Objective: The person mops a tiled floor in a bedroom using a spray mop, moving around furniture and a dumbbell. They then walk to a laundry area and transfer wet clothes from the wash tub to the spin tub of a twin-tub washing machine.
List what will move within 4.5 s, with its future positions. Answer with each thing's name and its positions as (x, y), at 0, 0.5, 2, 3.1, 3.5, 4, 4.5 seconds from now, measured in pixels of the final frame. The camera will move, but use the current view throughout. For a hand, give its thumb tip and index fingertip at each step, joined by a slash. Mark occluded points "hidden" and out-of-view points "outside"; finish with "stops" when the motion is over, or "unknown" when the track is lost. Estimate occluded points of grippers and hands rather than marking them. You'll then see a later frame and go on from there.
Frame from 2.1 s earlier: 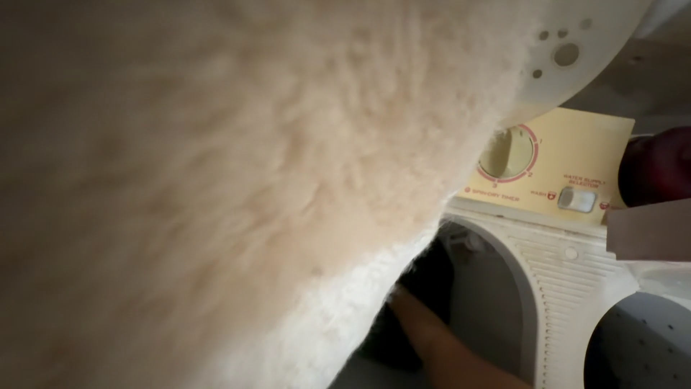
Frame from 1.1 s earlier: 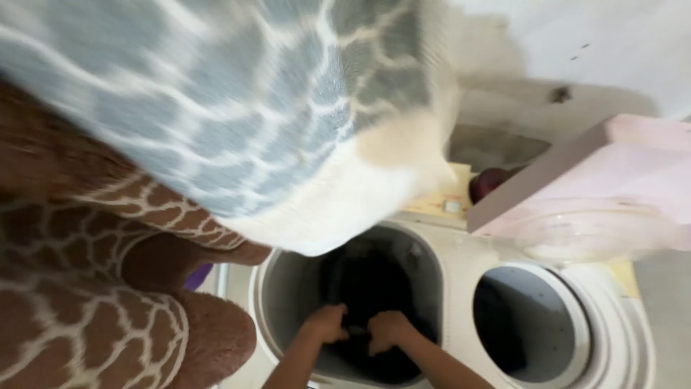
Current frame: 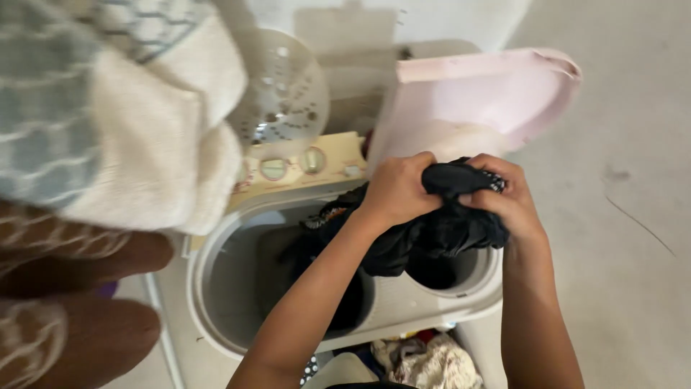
black clothes with striped and orange pattern: (426, 221) (402, 247) (418, 241) (435, 249) stops
bundle of black clothes: (337, 297) (337, 297) (337, 297) (337, 297) (337, 297) (307, 258) (312, 266)
left hand: (438, 197)/(432, 175) (420, 212)/(424, 198) (388, 235)/(389, 218) (300, 262)/(296, 250) (278, 280)/(271, 266) (279, 269)/(277, 259) (287, 263)/(291, 254)
right hand: (468, 201)/(465, 178) (458, 250)/(460, 237) (429, 241)/(435, 221) (347, 231)/(337, 222) (319, 250)/(321, 227) (305, 285)/(298, 256) (315, 295)/(307, 282)

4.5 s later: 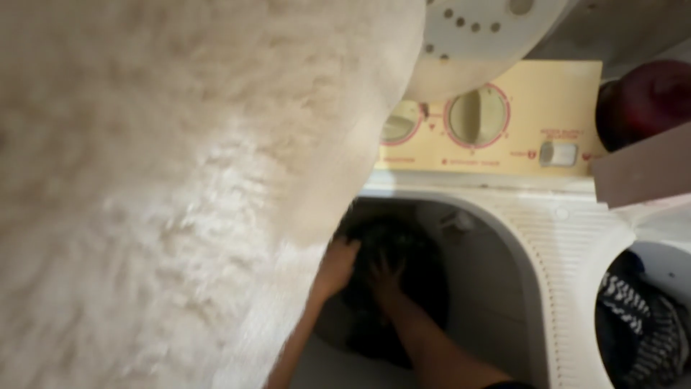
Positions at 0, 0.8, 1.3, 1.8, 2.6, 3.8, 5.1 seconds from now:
bundle of black clothes: (391, 286) (398, 303) (396, 325) (623, 315) (575, 343) (505, 294) (668, 321)
left hand: (349, 258)/(356, 246) (336, 290)/(332, 265) (345, 361)/(331, 280) (487, 294)/(480, 248) (590, 267)/(599, 241) (431, 321)/(415, 252) (483, 255)/(474, 234)
right hand: (371, 294)/(363, 273) (391, 331)/(383, 317) (415, 345)/(402, 302) outside outside outside/(646, 341) (565, 291)/(551, 271)

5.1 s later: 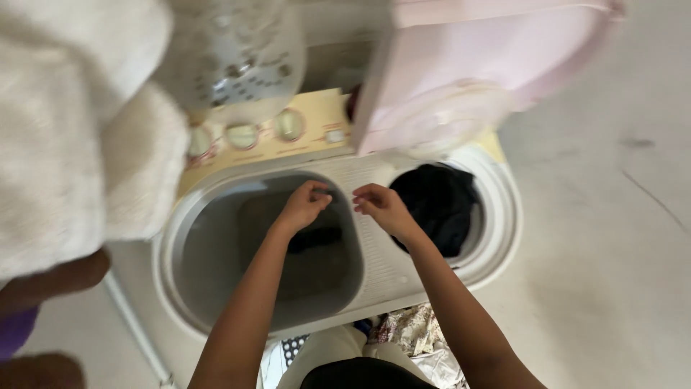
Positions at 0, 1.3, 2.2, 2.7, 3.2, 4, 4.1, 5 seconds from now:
bundle of black clothes: (435, 207) (435, 207) (435, 207) (435, 207) (413, 213) (419, 215) (421, 212) (429, 210)
small black cloth: (315, 238) (299, 241) (306, 220) hidden hidden hidden hidden hidden
left hand: (329, 199)/(326, 190) (275, 257)/(269, 241) (291, 225)/(285, 205) (389, 201)/(396, 183) (370, 217)/(374, 183) (372, 217)/(372, 172) (371, 218)/(371, 174) (259, 137)/(239, 124)
right hand: (362, 203)/(355, 196) (318, 258)/(323, 252) (297, 202)/(304, 208) (420, 215)/(414, 215) (405, 213)/(424, 199) (390, 242)/(408, 202) (388, 236)/(408, 194) (298, 116)/(313, 96)

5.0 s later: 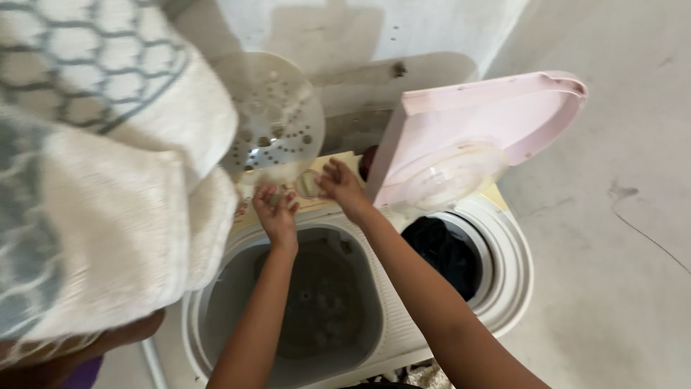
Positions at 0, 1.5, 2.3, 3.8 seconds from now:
round perforated plastic spin cover: (270, 124) (465, 270) (450, 256) (455, 232)
left hand: (284, 195)/(267, 185) (391, 268)/(399, 265) (385, 264)/(390, 265) (408, 282)/(419, 234)
right hand: (319, 176)/(330, 158) (458, 288)/(420, 272) (442, 276)/(414, 265) (414, 285)/(430, 237)

